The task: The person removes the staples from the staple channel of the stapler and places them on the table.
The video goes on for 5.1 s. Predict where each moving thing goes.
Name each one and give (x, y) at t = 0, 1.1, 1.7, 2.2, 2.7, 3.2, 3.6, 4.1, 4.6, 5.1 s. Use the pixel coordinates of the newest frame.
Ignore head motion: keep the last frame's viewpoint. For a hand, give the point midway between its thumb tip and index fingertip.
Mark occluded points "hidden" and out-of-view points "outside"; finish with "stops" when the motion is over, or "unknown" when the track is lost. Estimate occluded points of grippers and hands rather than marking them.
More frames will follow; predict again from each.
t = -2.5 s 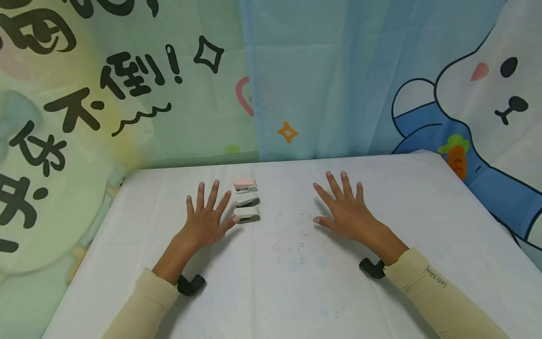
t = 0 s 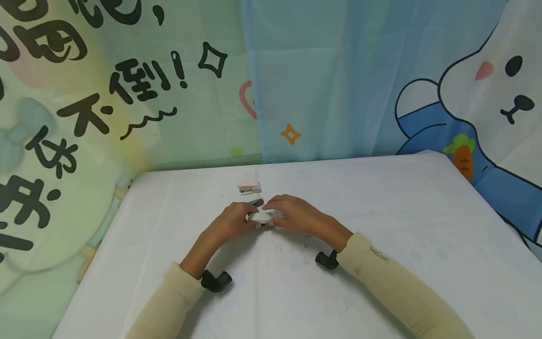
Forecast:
white and gray stapler: (263, 218) (289, 227) (291, 229) (296, 230) (295, 232) (286, 235) (285, 235) (284, 234) (298, 232) (299, 231)
strip of staples: hidden hidden hidden hidden hidden (285, 231) (284, 230) (284, 231) (290, 199) (307, 178)
left hand: (270, 219) (296, 230) stops
right hand: (278, 215) (300, 228) (304, 225) (316, 227) (312, 226) (302, 231) (299, 231) (299, 229) (306, 201) (321, 180)

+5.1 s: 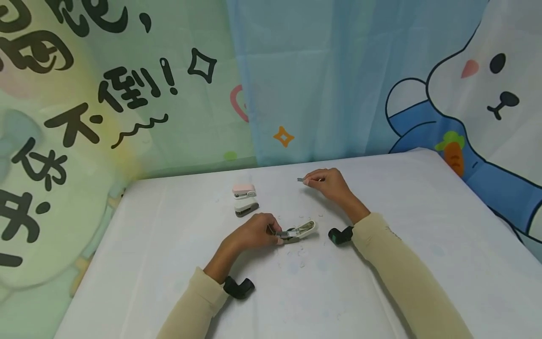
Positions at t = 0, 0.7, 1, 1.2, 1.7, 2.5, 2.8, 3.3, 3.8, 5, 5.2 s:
white and gray stapler: (295, 234) (295, 235) (295, 235) (296, 234) (298, 233) (303, 223) (309, 204) (336, 192) (354, 190) (343, 194) (343, 194)
left hand: (291, 235) (291, 235) (291, 235) (291, 235) (291, 235) (298, 225) (307, 210) (332, 199) (348, 197) (314, 186) (292, 184)
right hand: (315, 182) (320, 186) (323, 185) (325, 187) (315, 213) (322, 214) (327, 198) (352, 187) (370, 186) (310, 175) (289, 181)

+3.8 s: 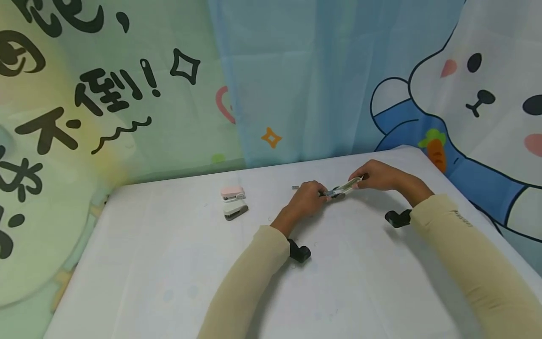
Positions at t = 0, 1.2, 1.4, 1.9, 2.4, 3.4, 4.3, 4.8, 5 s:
white and gray stapler: (341, 190) (331, 196) stops
white and gray stapler: (235, 210) (235, 210) (234, 209) (232, 207) (227, 205) (252, 245) (261, 248) (270, 252) (273, 253)
left hand: (336, 196) (303, 186) (281, 185) (238, 206) (241, 210) (263, 246) (269, 252) stops
right hand: (358, 184) (298, 175) (278, 182) (244, 198) (244, 206) (265, 247) (271, 248) (292, 245) (299, 247)

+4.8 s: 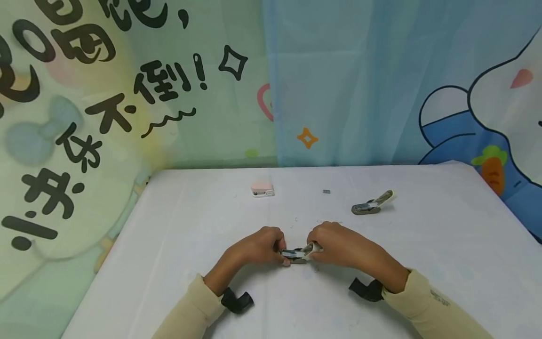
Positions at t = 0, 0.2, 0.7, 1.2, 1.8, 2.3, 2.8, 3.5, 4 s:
white and gray stapler: (299, 253) (302, 255) (293, 257) (290, 258) (289, 258) (290, 258) (288, 257) (301, 254) (303, 254)
strip of staples: hidden hidden hidden (287, 252) (286, 252) (287, 252) (285, 252) (292, 228) (306, 195)
right hand: (320, 251) (328, 253) (302, 245) (305, 255) (302, 252) (301, 248) (301, 249) (309, 229) (320, 198)

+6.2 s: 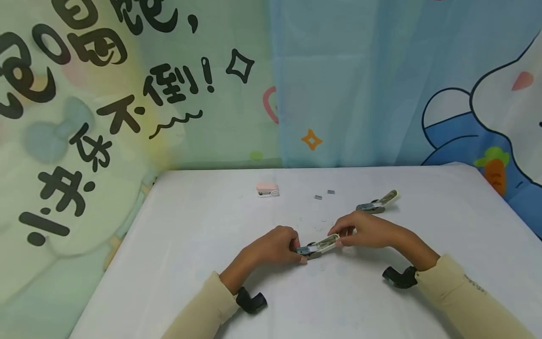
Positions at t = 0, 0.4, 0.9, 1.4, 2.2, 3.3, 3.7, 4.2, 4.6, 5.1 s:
white and gray stapler: (317, 247) (347, 236) (374, 235) (375, 230) stops
pink stapler: (268, 189) (268, 189) (268, 189) (268, 189) (268, 191) (275, 199) (277, 210) (289, 219) (294, 224) (301, 230)
left hand: (311, 252) (341, 242) (364, 235) (320, 196) (277, 182) (284, 203) (287, 213) (296, 223) (298, 228) (298, 233)
right hand: (341, 236) (370, 222) (396, 221) (342, 201) (292, 182) (287, 198) (289, 209) (297, 216) (304, 216) (323, 226)

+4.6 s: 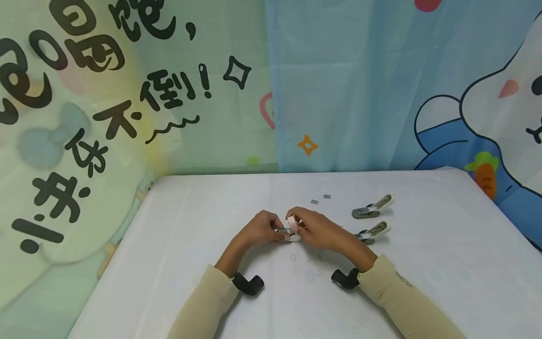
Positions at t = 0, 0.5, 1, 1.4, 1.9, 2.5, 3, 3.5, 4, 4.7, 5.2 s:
strip of staples: hidden hidden hidden (285, 235) (283, 234) (283, 232) (296, 208) (307, 208) (309, 212) stops
right hand: (301, 221) (319, 230) (312, 229) (301, 233) (299, 234) (295, 233) (308, 208) (320, 209) (322, 211) (317, 208) (318, 229)

